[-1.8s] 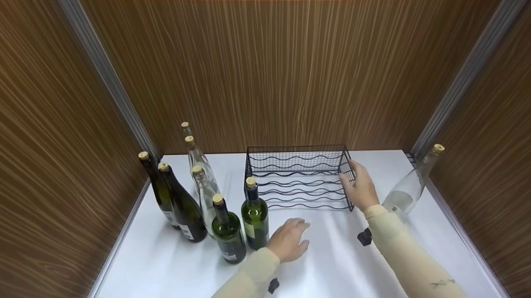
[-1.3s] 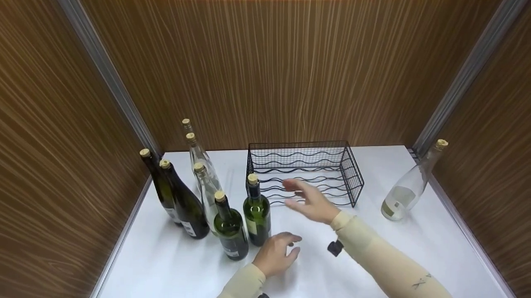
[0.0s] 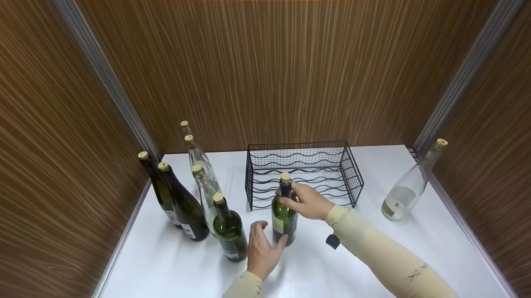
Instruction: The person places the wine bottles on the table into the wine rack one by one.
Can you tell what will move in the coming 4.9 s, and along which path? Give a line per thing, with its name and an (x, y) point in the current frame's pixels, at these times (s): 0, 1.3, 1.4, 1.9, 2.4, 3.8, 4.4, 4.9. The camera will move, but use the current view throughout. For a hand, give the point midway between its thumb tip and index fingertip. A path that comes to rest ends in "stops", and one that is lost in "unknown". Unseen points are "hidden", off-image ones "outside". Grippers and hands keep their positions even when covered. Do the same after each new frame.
green wine bottle with cream label and dark neck foil: (285, 212) (304, 220) (304, 220) (306, 226) (304, 226) (315, 249) (324, 237) (322, 225)
left hand: (282, 226) (302, 228) (304, 228) (307, 235) (309, 235) (315, 254) (300, 207) (294, 182)
right hand: (283, 195) (305, 203) (305, 203) (322, 184) (334, 187) (322, 246) (331, 235) (330, 226)

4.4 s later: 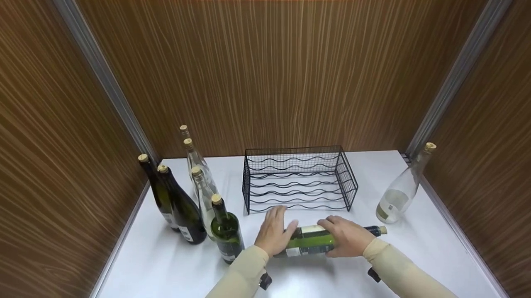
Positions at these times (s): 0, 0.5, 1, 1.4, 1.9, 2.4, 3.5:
green wine bottle with cream label and dark neck foil: (319, 239) (318, 228) (314, 219) (315, 213) (321, 203) (324, 197) (329, 190)
left hand: (296, 210) (290, 185) (281, 179) (279, 182) stops
right hand: (326, 237) (325, 229) (328, 221) (327, 218) (328, 212) (328, 206) (337, 194)

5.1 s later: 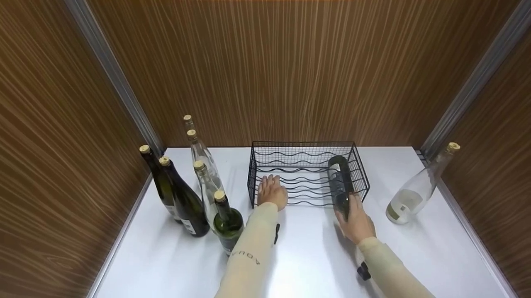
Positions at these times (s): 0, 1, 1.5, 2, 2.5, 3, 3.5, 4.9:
left hand: (285, 178) (285, 178) (286, 178) (286, 178) (286, 178) (286, 178) (286, 178) (272, 256)
right hand: (348, 199) (355, 210) (353, 211) (352, 210) (352, 211) (352, 211) (351, 211) (375, 202)

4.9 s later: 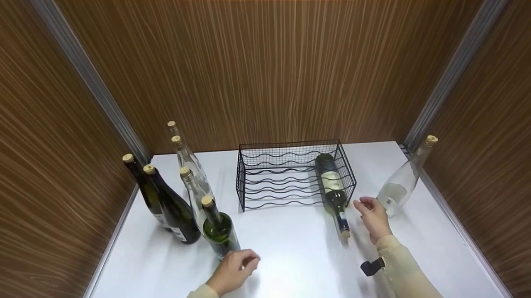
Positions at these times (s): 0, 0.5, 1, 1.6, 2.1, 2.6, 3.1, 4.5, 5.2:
green wine bottle with grey label: (220, 232) (220, 232) (220, 231) (220, 231) (233, 231) (240, 228) (246, 229) (274, 229) (281, 240)
left hand: (264, 258) (229, 262) (228, 240) (231, 234) (244, 236) (251, 232) (256, 235) (262, 239) (261, 240)
right hand: (362, 197) (361, 198) (361, 199) (359, 198) (356, 197) (353, 198) (352, 198) (350, 198) (343, 196)

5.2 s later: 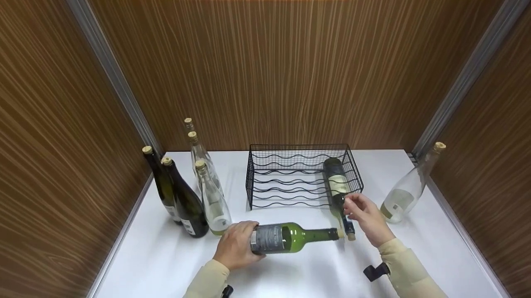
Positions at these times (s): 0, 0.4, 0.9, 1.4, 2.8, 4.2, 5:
green wine bottle with grey label: (287, 238) (289, 240) (290, 240) (292, 245) (303, 228) (318, 205) (315, 195)
left hand: (267, 236) (267, 236) (268, 237) (270, 238) (279, 197) (284, 186) unknown
right hand: (349, 198) (326, 215) (306, 235) (300, 243) (318, 232) (322, 212) (320, 202)

